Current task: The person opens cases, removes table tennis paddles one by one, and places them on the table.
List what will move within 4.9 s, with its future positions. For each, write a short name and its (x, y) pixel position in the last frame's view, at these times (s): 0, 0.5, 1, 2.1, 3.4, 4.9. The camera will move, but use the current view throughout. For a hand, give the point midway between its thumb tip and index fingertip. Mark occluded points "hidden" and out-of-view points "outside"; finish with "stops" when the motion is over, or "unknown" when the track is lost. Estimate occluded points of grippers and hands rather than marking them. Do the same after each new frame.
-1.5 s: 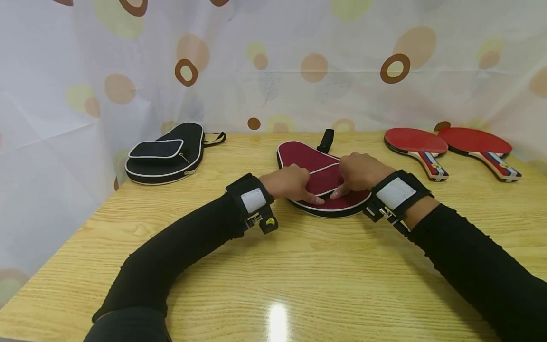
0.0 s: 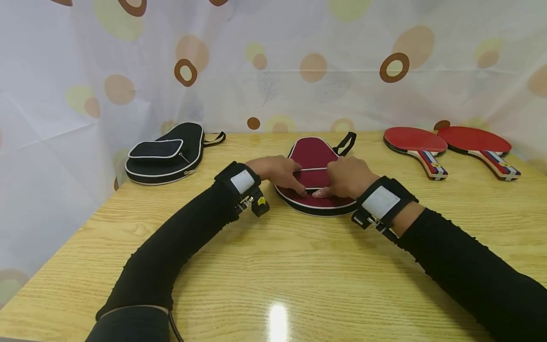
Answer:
burgundy paddle case: (315, 176) (314, 175) (313, 175) (316, 175) (315, 170) (309, 157)
left hand: (308, 180) (306, 180) (303, 184) (307, 179) (327, 196) (322, 178)
right hand: (330, 189) (326, 191) (327, 195) (333, 196) (339, 200) (327, 179)

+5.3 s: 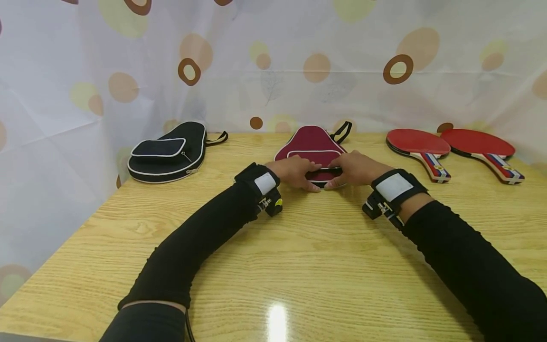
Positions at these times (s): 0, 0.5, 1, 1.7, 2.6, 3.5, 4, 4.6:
burgundy paddle case: (312, 157) (313, 156) (308, 157) (295, 156) (280, 156) (266, 156) (260, 155) (253, 155)
left hand: (325, 177) (323, 177) (317, 177) (302, 177) (287, 176) (271, 175) (265, 175) (257, 175)
right hand: (330, 179) (329, 174) (331, 171) stops

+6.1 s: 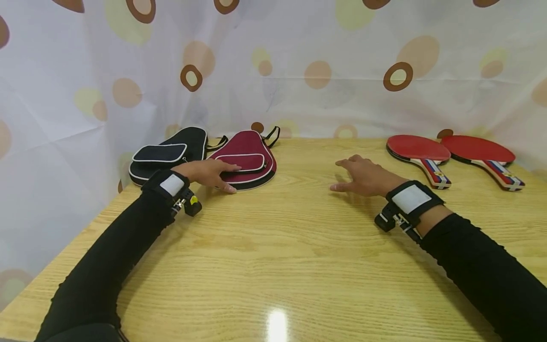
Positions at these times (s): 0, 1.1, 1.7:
left hand: (246, 179) (186, 153) (182, 144)

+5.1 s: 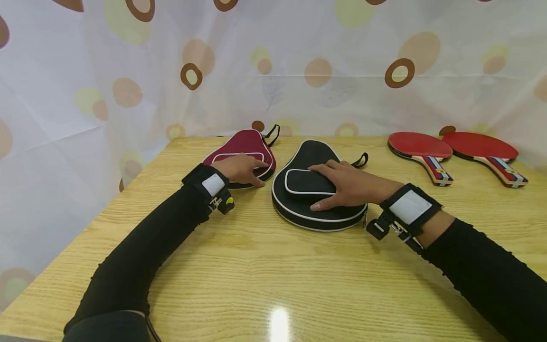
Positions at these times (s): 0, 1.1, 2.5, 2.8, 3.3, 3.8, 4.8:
burgundy paddle case: (241, 159) (223, 158) (199, 158) (195, 158) (190, 158) (182, 158) (168, 158)
left hand: (273, 175) (251, 176) (228, 174) (224, 173) (218, 173) (211, 173) (198, 174)

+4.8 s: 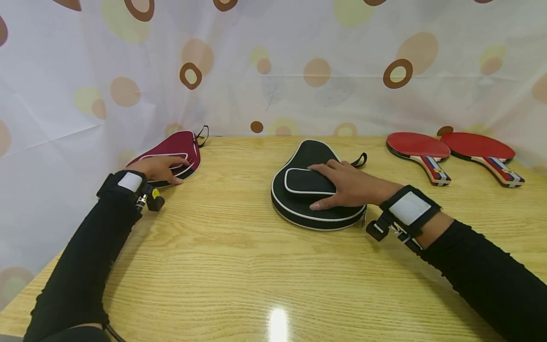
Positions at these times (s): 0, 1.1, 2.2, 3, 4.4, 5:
left hand: (197, 174) (233, 162) (313, 184) (299, 177) (283, 172) (285, 182)

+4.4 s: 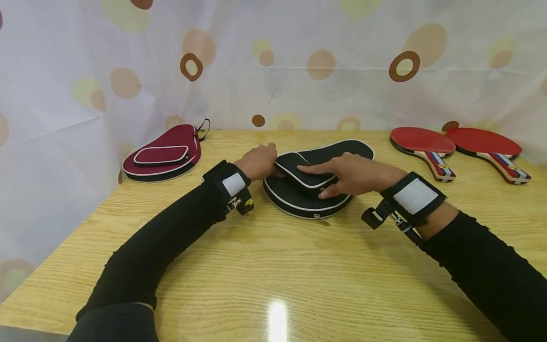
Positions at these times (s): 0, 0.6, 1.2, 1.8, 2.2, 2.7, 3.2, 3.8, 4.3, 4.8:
black paddle case: (315, 177) (317, 178) (322, 177) (325, 176) (326, 176) (327, 175) stops
left hand: (285, 167) (287, 177) (294, 188) (295, 179) (293, 178) (291, 178) (297, 181) (290, 176) (286, 202) (283, 198)
right hand: (313, 182) (310, 182) (305, 179) (301, 176) (300, 175) (299, 172) (299, 170) (299, 168) (294, 165) (294, 164)

